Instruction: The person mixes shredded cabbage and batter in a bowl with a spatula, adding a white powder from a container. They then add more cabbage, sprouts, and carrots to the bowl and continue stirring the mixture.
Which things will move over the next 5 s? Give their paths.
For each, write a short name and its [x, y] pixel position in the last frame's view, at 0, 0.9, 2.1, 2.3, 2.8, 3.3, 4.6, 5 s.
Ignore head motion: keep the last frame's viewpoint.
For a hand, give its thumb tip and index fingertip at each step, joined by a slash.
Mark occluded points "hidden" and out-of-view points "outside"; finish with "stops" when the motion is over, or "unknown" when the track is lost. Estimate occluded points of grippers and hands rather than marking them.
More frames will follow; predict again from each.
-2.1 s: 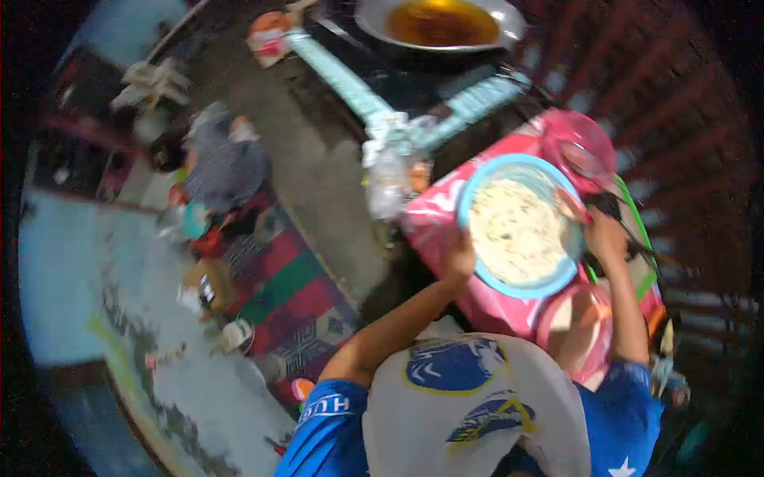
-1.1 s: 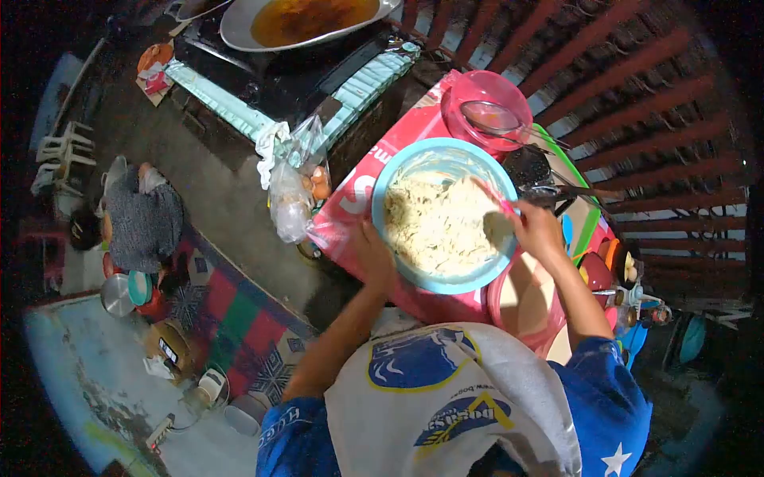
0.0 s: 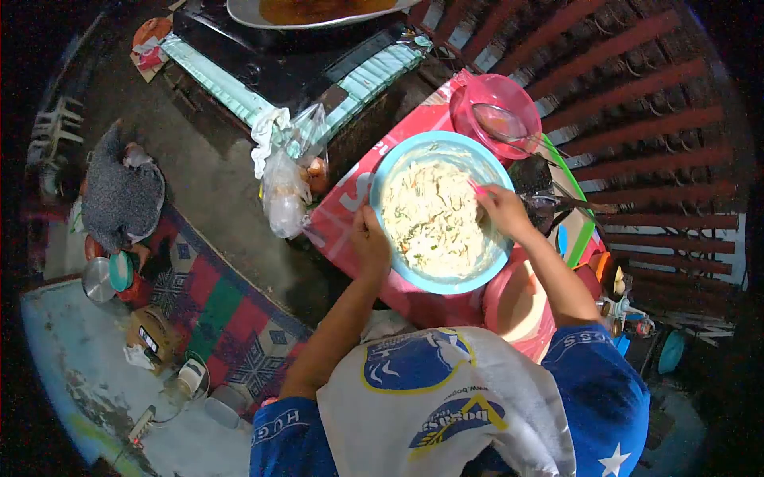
pink spatula: [477, 190] [454, 166] [438, 182] [457, 227] [476, 177] [444, 221] [485, 200] [450, 221]
left hand: [366, 203]/[374, 192] [370, 199]/[378, 193] [374, 179]/[378, 177] [383, 159]/[396, 163] [370, 215]/[382, 210] [375, 165]/[392, 170] [374, 177]/[384, 190] [370, 178]/[388, 188]
right hand: [481, 195]/[484, 190] [457, 174]/[456, 165] [448, 192]/[442, 180] [488, 243]/[470, 230] [486, 188]/[488, 180] [482, 233]/[465, 225] [491, 213]/[492, 209] [465, 249]/[458, 228]

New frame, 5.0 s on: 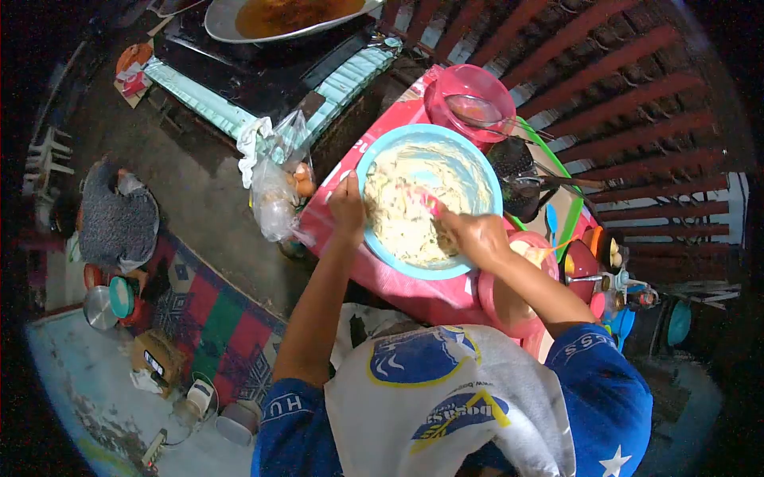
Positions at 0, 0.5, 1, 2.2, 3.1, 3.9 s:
pink spatula: [432, 205] [468, 175] [429, 197] [420, 187] [434, 229] [447, 189]
left hand: [352, 173]/[370, 182] [358, 200]/[357, 190] [362, 149]/[375, 152] [363, 149]/[376, 158] [360, 152]/[370, 160] [352, 211]/[363, 202]
right hand: [450, 231]/[441, 211] [484, 190]/[486, 183] [457, 219]/[446, 204] [438, 194]/[434, 189] [459, 246]/[462, 238] [449, 201]/[453, 192]

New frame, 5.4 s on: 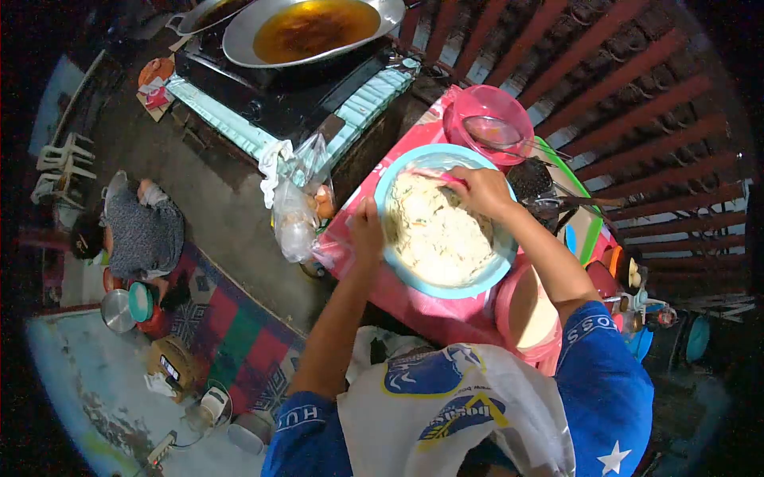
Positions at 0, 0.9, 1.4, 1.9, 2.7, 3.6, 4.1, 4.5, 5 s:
pink spatula: [443, 178] [441, 192] [479, 269] [506, 201] [487, 249] [454, 250] [464, 184] [466, 213] [514, 218]
left hand: [365, 198]/[373, 193] [382, 171]/[394, 174] [376, 198]/[378, 196] [383, 254]/[379, 236] [384, 245]/[379, 228] [379, 233]/[374, 219] [378, 191]/[385, 187] [386, 166]/[399, 167] [380, 233]/[385, 231]
right hand: [454, 185]/[450, 176] [446, 200]/[441, 195] [513, 291]/[502, 276] [516, 208]/[518, 202] [518, 272]/[513, 257] [485, 279]/[475, 261] [467, 191]/[470, 190] [480, 227]/[474, 217] [530, 233]/[529, 220]

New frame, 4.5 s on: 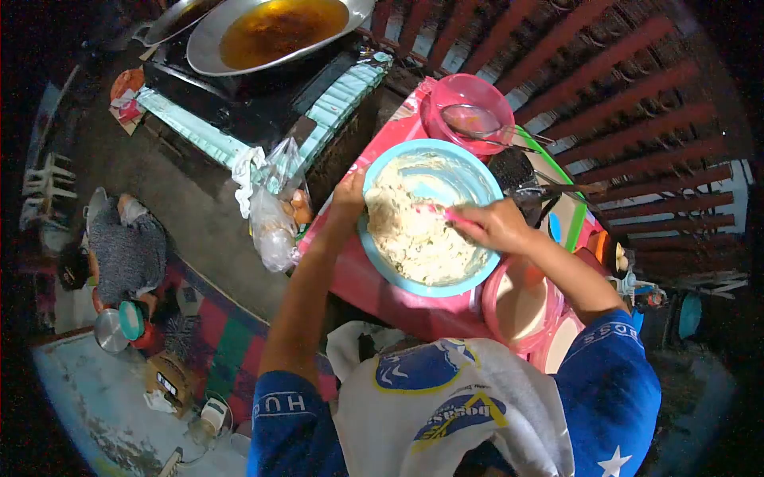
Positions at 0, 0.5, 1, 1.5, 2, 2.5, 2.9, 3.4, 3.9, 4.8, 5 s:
pink spatula: [446, 213] [497, 216] [430, 203] [438, 234] [417, 179] [461, 271] [459, 233] [455, 219] [446, 259] [473, 267] [473, 267]
left hand: [361, 169]/[375, 168] [360, 237]/[365, 234] [356, 184]/[360, 183] [356, 178]/[371, 182] [356, 175]/[371, 180] [358, 175]/[371, 181] [355, 178]/[368, 185] [355, 205]/[362, 212] [356, 226]/[368, 230] [310, 340]/[314, 337] [307, 332]/[311, 328]
right hand: [462, 227]/[455, 217] [514, 231]/[513, 217] [446, 215]/[437, 204] [457, 245]/[449, 233] [426, 188]/[422, 181] [499, 290]/[475, 274] [483, 247]/[477, 238] [463, 235]/[466, 227] [459, 273]/[458, 266] [560, 453]/[537, 469] outside

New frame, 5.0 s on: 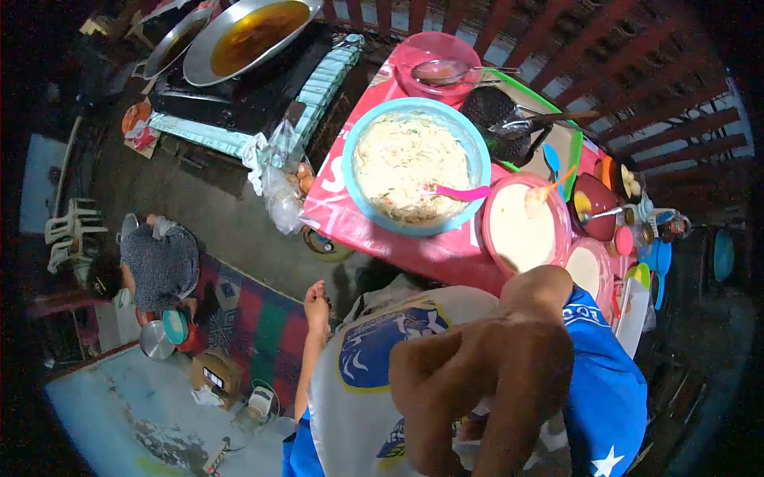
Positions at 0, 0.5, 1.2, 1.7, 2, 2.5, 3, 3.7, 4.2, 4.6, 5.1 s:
left hand: [319, 282]/[323, 280] [319, 249]/[324, 245] [352, 246]/[355, 242] [359, 246]/[365, 242] [362, 259]/[367, 255] [351, 218]/[356, 214] [358, 195]/[359, 192] [374, 250]/[376, 249] unknown
right hand: [477, 440]/outside [462, 169]/[456, 149] [439, 167]/[433, 166] [583, 214]/[594, 218] [577, 218]/[585, 223] [478, 140]/[470, 122] [475, 141]/[477, 126] [568, 277]/[577, 260] [653, 276]/[663, 266] [638, 212]/[650, 197] [637, 202]/[652, 185]

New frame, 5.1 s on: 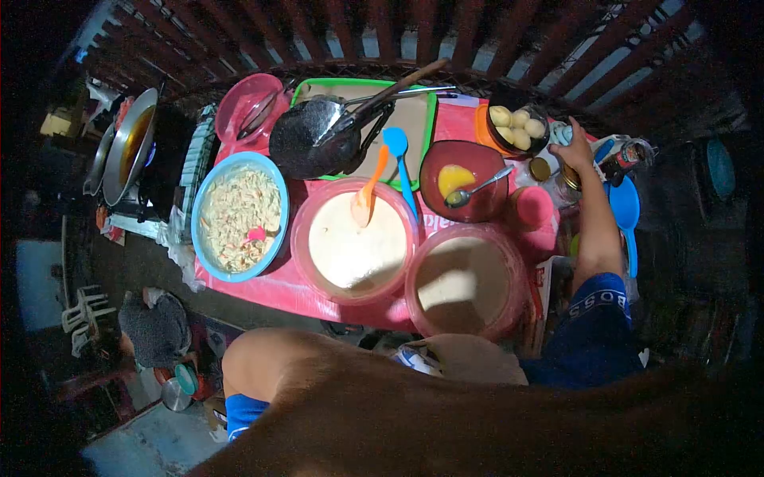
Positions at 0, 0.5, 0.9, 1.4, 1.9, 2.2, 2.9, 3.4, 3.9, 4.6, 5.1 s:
white powder container with light blue flip lid: [557, 140] [512, 219] [312, 343] [197, 366] [173, 343] [165, 320] [174, 305] [174, 308] [181, 313] [182, 319] [184, 319]
small blue plastic spoon: hidden hidden hidden hidden [184, 341] [172, 319] [178, 300] [184, 306] [181, 212] [213, 185] [208, 213]
left hand: [403, 468]/[543, 375] [381, 244]/[433, 230] [275, 315]/[325, 298] [195, 348]/[224, 327] [154, 345]/[174, 313] [144, 328]/[162, 294] [145, 313]/[166, 285] [146, 316]/[167, 287] [155, 330]/[171, 303] [158, 334]/[176, 307] [159, 332]/[178, 306]
right hand: [552, 146]/[571, 114] [510, 240]/[543, 167] [318, 335]/[313, 314] [186, 353]/[183, 341] [158, 333]/[159, 323] [176, 325]/[169, 320] [174, 299]/[176, 299] [175, 299]/[179, 298] [176, 211]/[186, 205] [214, 184]/[224, 177] [208, 211]/[217, 206]

